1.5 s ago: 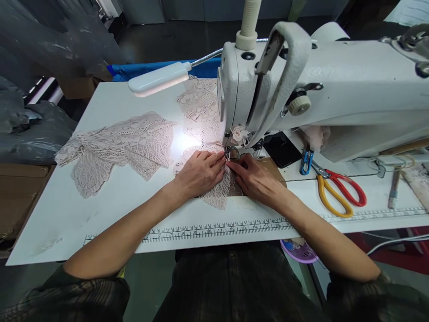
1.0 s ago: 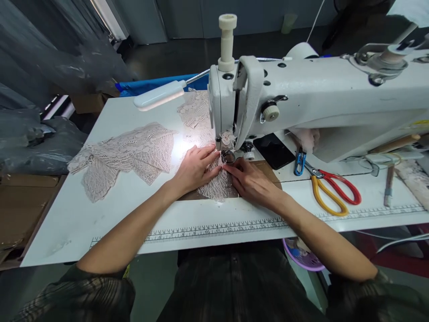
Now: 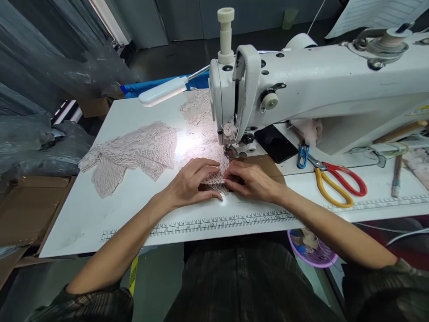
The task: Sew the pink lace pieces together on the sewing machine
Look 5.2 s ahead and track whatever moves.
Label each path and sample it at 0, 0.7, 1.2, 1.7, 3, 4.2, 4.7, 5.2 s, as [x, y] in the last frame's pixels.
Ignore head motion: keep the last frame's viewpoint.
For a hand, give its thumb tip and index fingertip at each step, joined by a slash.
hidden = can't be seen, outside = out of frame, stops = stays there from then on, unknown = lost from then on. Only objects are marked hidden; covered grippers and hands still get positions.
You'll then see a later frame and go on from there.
pink lace piece: [204, 161] [206, 160] [206, 160] [206, 159] [204, 151] [207, 155] [204, 149] [202, 147]
left hand: [221, 189]/[219, 176] [217, 180]/[223, 181] [213, 180]/[219, 181] [219, 183]/[225, 183] [221, 176]/[227, 172] [224, 181]/[225, 182] [223, 188]/[222, 183] [221, 184]/[225, 176]
right hand: [227, 183]/[227, 182] [232, 202]/[224, 193] [234, 204]/[224, 194] [238, 168]/[225, 163] [246, 159]/[233, 157] [238, 171]/[225, 169] [237, 173]/[225, 170] [236, 169]/[225, 163]

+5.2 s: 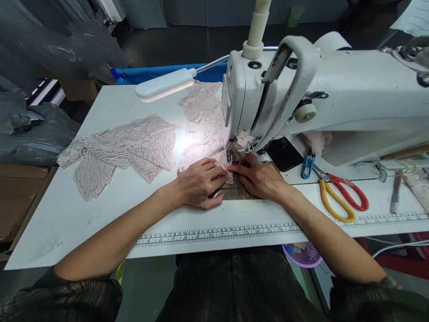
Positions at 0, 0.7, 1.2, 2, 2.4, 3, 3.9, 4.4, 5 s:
pink lace piece: [204, 149] [205, 144] [206, 141] [204, 133] [205, 130] [207, 109] [203, 129] stops
pink lace piece: [122, 148] [122, 148] [122, 148] [122, 148] [122, 148] [122, 148] [130, 154] [95, 174] [220, 225]
left hand: [224, 192]/[228, 182] [226, 189]/[229, 173] [227, 186]/[228, 168] [228, 186]/[225, 162] [226, 178]/[226, 158] [223, 123]/[221, 120] [91, 147]/[89, 152] [131, 180]/[137, 161] [165, 207]/[192, 220]
right hand: [240, 176]/[227, 168] [240, 177]/[228, 168] [240, 175]/[229, 168] [251, 155]/[246, 165] [249, 164]/[250, 169] [245, 169]/[240, 158] unknown

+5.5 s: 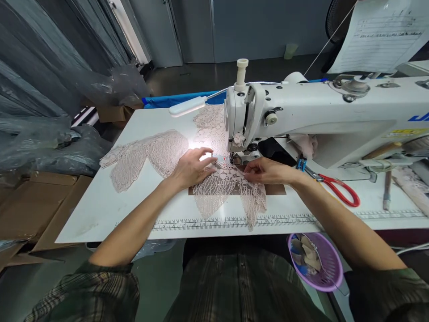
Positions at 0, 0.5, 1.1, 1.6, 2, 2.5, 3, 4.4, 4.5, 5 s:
pink lace piece: [229, 185] [235, 181] [230, 181] [232, 182] [230, 182] [210, 193] [212, 191] stops
left hand: [215, 170]/[216, 163] [214, 184]/[222, 174] [217, 196]/[222, 172] [220, 183]/[214, 173] [225, 197]/[232, 177] [205, 159]/[214, 164] [211, 169]/[208, 160] [213, 171]/[208, 161] stops
right hand: [248, 179]/[247, 181] [262, 160]/[258, 160] [259, 164]/[261, 170] [259, 169]/[262, 176] [257, 161]/[254, 169] [214, 188]/[215, 182] [230, 210]/[229, 211] [233, 173]/[223, 166] [236, 173]/[225, 167] [238, 178]/[226, 177]

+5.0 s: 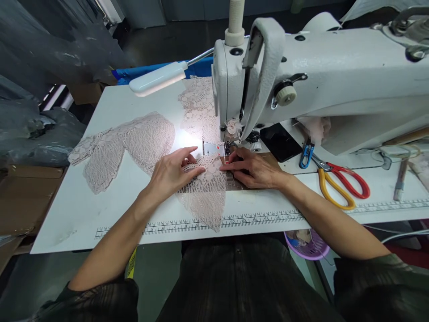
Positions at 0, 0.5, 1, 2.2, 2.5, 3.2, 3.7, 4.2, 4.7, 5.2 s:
pink lace piece: [205, 188] [202, 183] [202, 181] [204, 180] [203, 181] [204, 183] [205, 183] [206, 187] [208, 179] [208, 178]
left hand: [203, 169]/[198, 150] [210, 217]/[207, 217] [207, 211]/[203, 214] [206, 212]/[205, 216] [206, 214]/[205, 218] [207, 214]/[205, 219] [214, 202]/[218, 193] [222, 180]/[224, 166] [222, 169]/[225, 157] [222, 168]/[225, 156]
right hand: [234, 173]/[220, 172] [235, 173]/[220, 173] [229, 172]/[218, 165] [228, 171]/[218, 164] [230, 167]/[217, 160] [240, 179]/[223, 179] [238, 183]/[221, 185] [237, 183]/[221, 184] [236, 176]/[224, 176] [235, 175]/[224, 174]

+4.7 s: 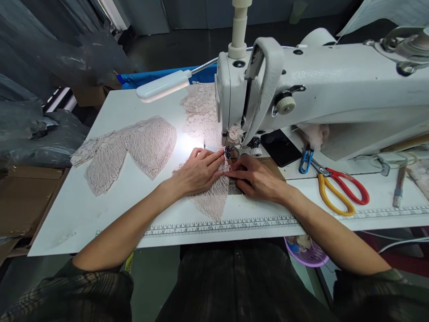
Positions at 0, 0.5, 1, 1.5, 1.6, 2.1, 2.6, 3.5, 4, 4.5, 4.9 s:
pink lace piece: [208, 182] [209, 182] [210, 182] [210, 183] [210, 182] [210, 175] [210, 167] stops
left hand: [223, 173]/[226, 161] [223, 172]/[226, 161] [222, 172]/[226, 160] [223, 177]/[227, 171] [223, 177]/[226, 169] [224, 170]/[226, 159] [215, 152]/[214, 145] [218, 190]/[215, 194] [217, 183]/[223, 183] [218, 190]/[220, 191] [220, 186]/[218, 191]
right hand: [237, 181]/[224, 180] [236, 180]/[224, 179] [237, 179]/[223, 178] [237, 181]/[224, 178] [236, 180]/[224, 178] [237, 171]/[224, 169] [238, 173]/[226, 168] [232, 195]/[229, 187] [233, 185]/[231, 184] [229, 204]/[227, 194] [225, 196]/[228, 192]

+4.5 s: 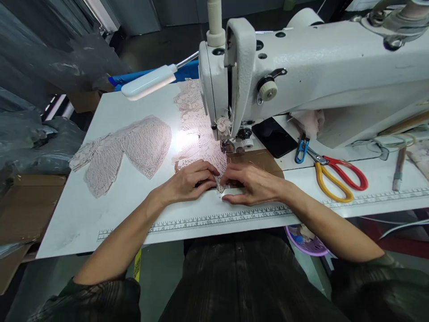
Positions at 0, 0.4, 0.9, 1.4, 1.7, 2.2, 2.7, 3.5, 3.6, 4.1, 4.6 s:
pink lace piece: [203, 161] [202, 161] [203, 159] [204, 159] [204, 158] [203, 159] [201, 157] [201, 152] [201, 152] [200, 148] [202, 147]
left hand: [214, 185]/[216, 186] [215, 180]/[215, 186] [215, 179]/[218, 177] [217, 183]/[221, 182] [215, 183]/[223, 180] [218, 184]/[220, 184] [215, 180]/[218, 185] [217, 172]/[222, 171] [217, 171]/[222, 169] [217, 168]/[220, 168] [218, 165]/[218, 167]
right hand: [226, 198]/[224, 188] [222, 190]/[225, 186] [228, 176]/[225, 178] [234, 188]/[222, 189] [234, 188]/[222, 189] [236, 173]/[222, 168] [236, 171]/[223, 167] [232, 167]/[223, 159] [232, 167]/[223, 158] [240, 157]/[230, 152] [237, 174]/[221, 168]

